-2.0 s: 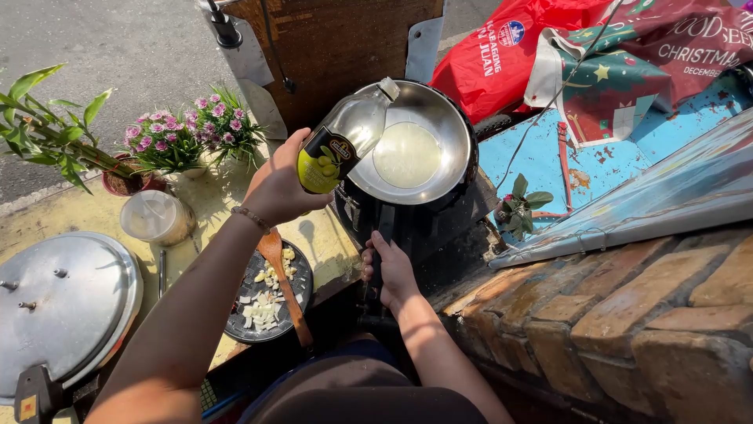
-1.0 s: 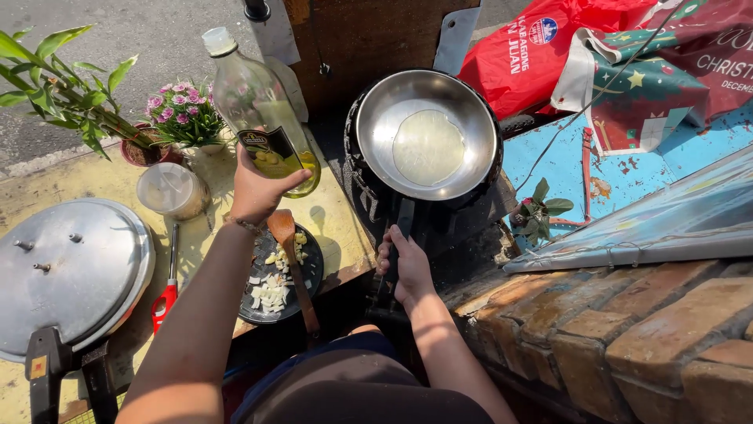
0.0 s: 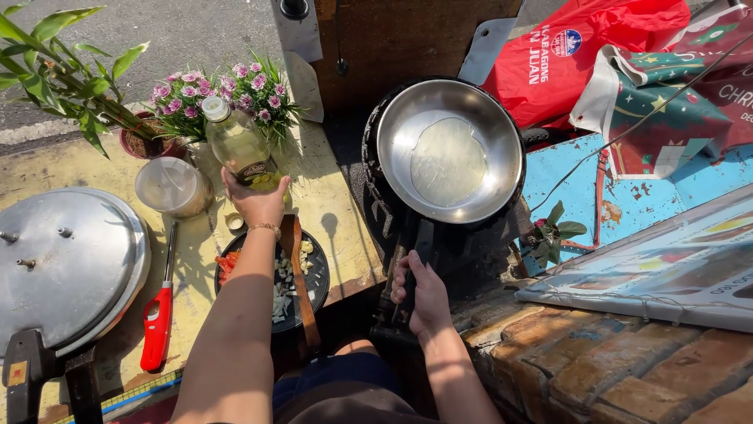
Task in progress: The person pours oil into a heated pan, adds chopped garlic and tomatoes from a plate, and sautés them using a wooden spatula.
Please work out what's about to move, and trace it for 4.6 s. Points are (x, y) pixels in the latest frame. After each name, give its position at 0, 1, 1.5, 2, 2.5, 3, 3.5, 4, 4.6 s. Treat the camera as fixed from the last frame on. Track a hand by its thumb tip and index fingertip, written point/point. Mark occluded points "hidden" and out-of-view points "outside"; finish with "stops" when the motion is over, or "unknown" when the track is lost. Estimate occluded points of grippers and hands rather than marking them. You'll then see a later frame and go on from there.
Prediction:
glass oil bottle: (244, 151) (248, 176) stops
black bottle cap: (235, 223) (235, 223) (236, 223) (235, 219) (211, 207) (224, 114) (228, 140) stops
left hand: (289, 182)/(224, 172) (282, 187)/(220, 178) (237, 233)/(227, 226) (241, 221)/(226, 209) (209, 211)/(202, 196) (232, 120)/(217, 101) (242, 145)/(219, 132) (242, 152)/(225, 132) (240, 152)/(230, 123)

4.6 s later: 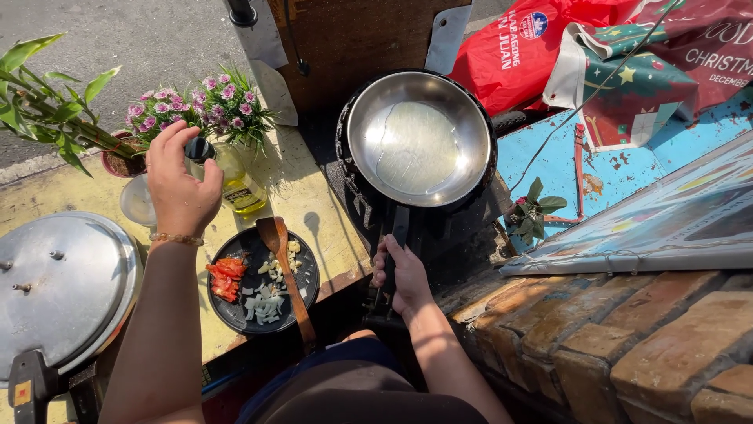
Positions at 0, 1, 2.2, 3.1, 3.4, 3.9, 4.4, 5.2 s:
black round plate: (262, 280) (262, 280) (263, 281) (272, 293) (269, 278) (297, 221) (328, 183) (341, 175)
wooden spatula: (289, 278) (289, 278) (289, 278) (298, 275) (327, 248) (398, 222) (370, 219) (394, 183)
chopped garlic: (280, 260) (280, 260) (280, 260) (280, 260) (305, 251) (332, 199) (357, 172) (425, 168)
left hand: (211, 158)/(196, 131) (179, 169)/(165, 138) (238, 319)/(227, 321) (235, 334)/(231, 330) (225, 315)/(223, 309) (244, 254)/(240, 246) (278, 213)/(273, 207) (294, 202)/(288, 198)
right hand: (389, 235)/(382, 247) (387, 234)/(381, 249) (309, 320)/(308, 297) (324, 341)/(319, 300) (358, 326)/(353, 298) (419, 300)/(411, 277) (400, 276)/(397, 260) (416, 250)/(419, 236)

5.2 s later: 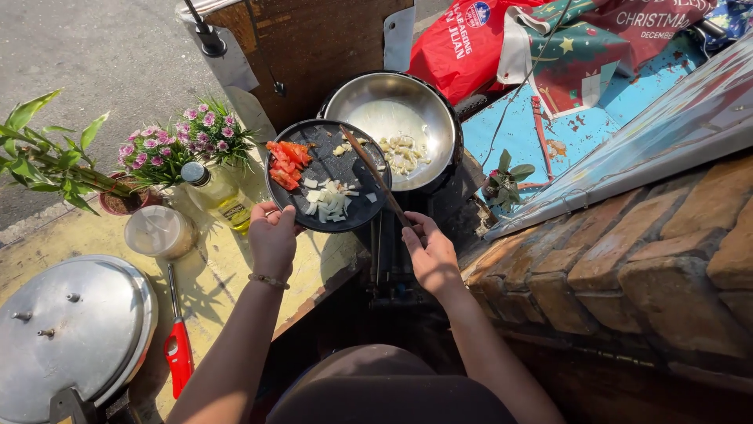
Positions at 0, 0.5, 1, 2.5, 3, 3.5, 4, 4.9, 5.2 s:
black round plate: (328, 175) (324, 178) (328, 178) (319, 173) (305, 201) (275, 302) (269, 290) stops
wooden spatula: (376, 175) (390, 169) (388, 174) (399, 187) (422, 186) (406, 196) (392, 157) (395, 156) (396, 146)
chopped garlic: (400, 153) (396, 154) (396, 154) (396, 154) (396, 154) (384, 158) stops
left hand: (289, 208)/(283, 205) (284, 212)/(279, 209) (288, 212)/(282, 208) (280, 212)/(274, 210) (262, 245)/(255, 242) (242, 344)/(235, 344) (244, 330)/(238, 331) (246, 336)/(230, 334) (244, 338)/(228, 336)
right hand: (407, 229)/(407, 217) (409, 218)/(413, 205) (409, 225)/(414, 212) (424, 239)/(428, 226) (433, 238)/(440, 220) (422, 219)/(427, 205) (407, 188)/(410, 177) (407, 186)/(409, 171) (413, 176)/(414, 166)

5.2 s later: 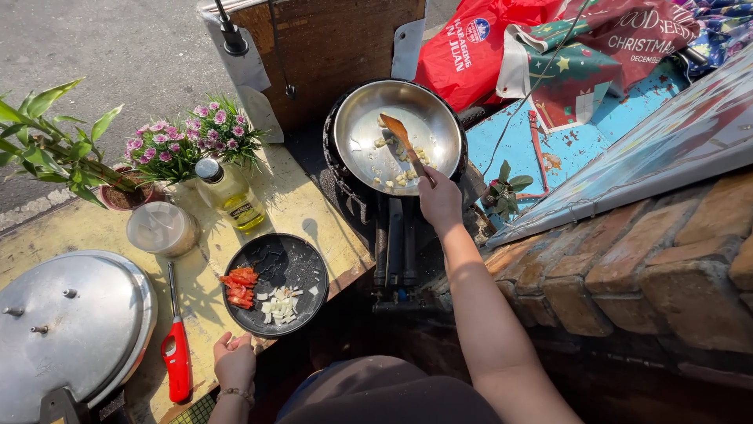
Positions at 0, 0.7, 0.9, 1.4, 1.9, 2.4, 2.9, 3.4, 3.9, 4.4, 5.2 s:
wooden spatula: (408, 148) (402, 141) (404, 152) (394, 149) (397, 157) (398, 154) (405, 161) (429, 182) (424, 186) (401, 191) (402, 158)
chopped garlic: (404, 154) (394, 151) (398, 155) (403, 154) (403, 156) (405, 155) (403, 157) (388, 162) (381, 139) (386, 122) (410, 115)
left hand: (246, 336)/(229, 335) (242, 345)/(227, 344) (240, 349)/(226, 348) (235, 349)/(222, 345) (235, 352)/(223, 348) (234, 352)/(222, 350) (227, 352)/(215, 348) (229, 345)/(222, 338) (231, 343)/(223, 337) (236, 338)/(228, 333) (415, 207)/(395, 202)
right hand: (425, 178)/(424, 169) (411, 163)/(416, 153) (419, 173)/(420, 163) (408, 175)/(412, 162) (410, 187)/(413, 171) (412, 181)/(414, 170) (421, 187)/(421, 176) (448, 205)/(451, 194) (445, 206)/(449, 193) (421, 212)/(423, 198) (412, 209)/(412, 196)

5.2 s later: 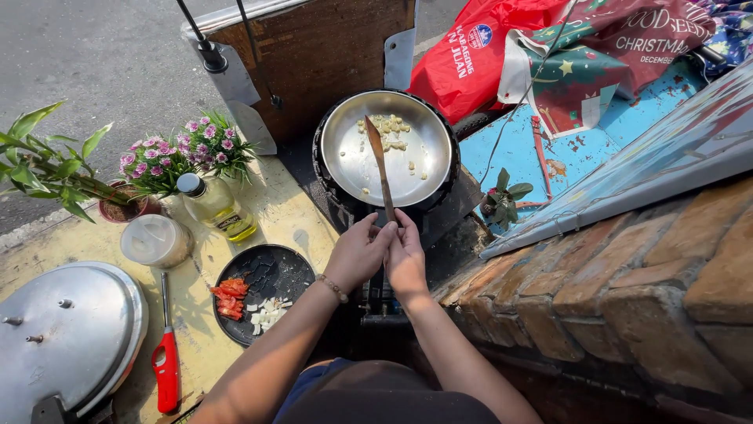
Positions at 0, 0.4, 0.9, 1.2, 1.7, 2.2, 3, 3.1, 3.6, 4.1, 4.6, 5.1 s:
wooden spatula: (382, 172) (351, 159) (376, 169) (350, 145) (368, 145) (388, 175) (356, 181) (368, 168) (369, 149) (380, 159) (349, 142) (364, 196)
chopped garlic: (388, 130) (389, 129) (382, 131) (396, 145) (395, 145) (391, 142) (396, 144) (395, 143) (396, 144) (397, 145) (398, 162) (397, 161)
left hand: (394, 223)/(378, 216) (338, 190)/(336, 194) (349, 189)/(362, 178) (325, 180)/(337, 155) (340, 175)/(356, 152) (356, 192)/(373, 185) (317, 198)/(341, 189) (337, 188)/(355, 174) (343, 168)/(355, 165) (357, 178)/(364, 174) (319, 167)/(334, 152) (330, 212)/(347, 207)
right hand: (392, 225)/(394, 211) (383, 272)/(389, 244) (402, 267)/(405, 247) (392, 272)/(398, 249) stops

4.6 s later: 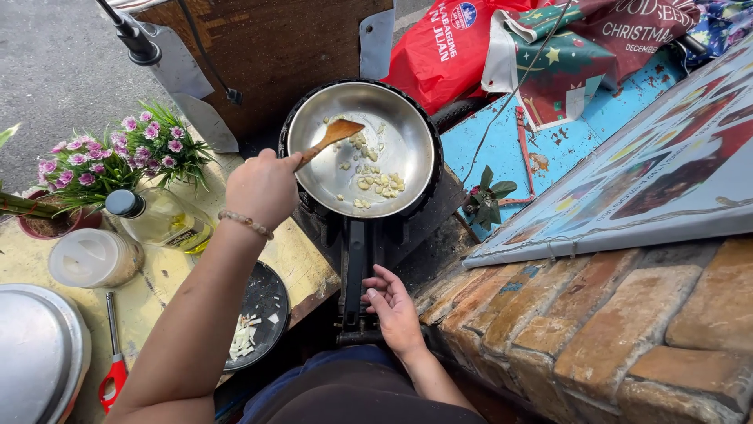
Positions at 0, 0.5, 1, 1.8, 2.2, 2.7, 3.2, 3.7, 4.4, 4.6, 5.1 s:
wooden spatula: (318, 148) (335, 213) (323, 196) (365, 161) (345, 172) (334, 184) (338, 192) (344, 189) stops
chopped garlic: (374, 171) (373, 173) (381, 153) (388, 156) (385, 161) stops
left hand: (283, 178)/(302, 159) (296, 234)/(317, 224) (286, 226)/(300, 214) (345, 171)/(347, 179) (324, 193)/(328, 193) (327, 202)/(319, 201) (330, 207)/(322, 207) (339, 211)/(330, 207) (331, 210)/(323, 205) (332, 209)/(327, 202) (333, 207)/(328, 202)
right hand: (371, 292)/(374, 268) (371, 292)/(374, 268) (371, 296)/(377, 270) (372, 294)/(375, 271) (381, 287)/(381, 267) (179, 409)/(160, 315) (250, 374)/(234, 351) (99, 407)/(129, 345) (244, 281)/(206, 271) (288, 309)/(254, 293) (258, 360)/(252, 305)

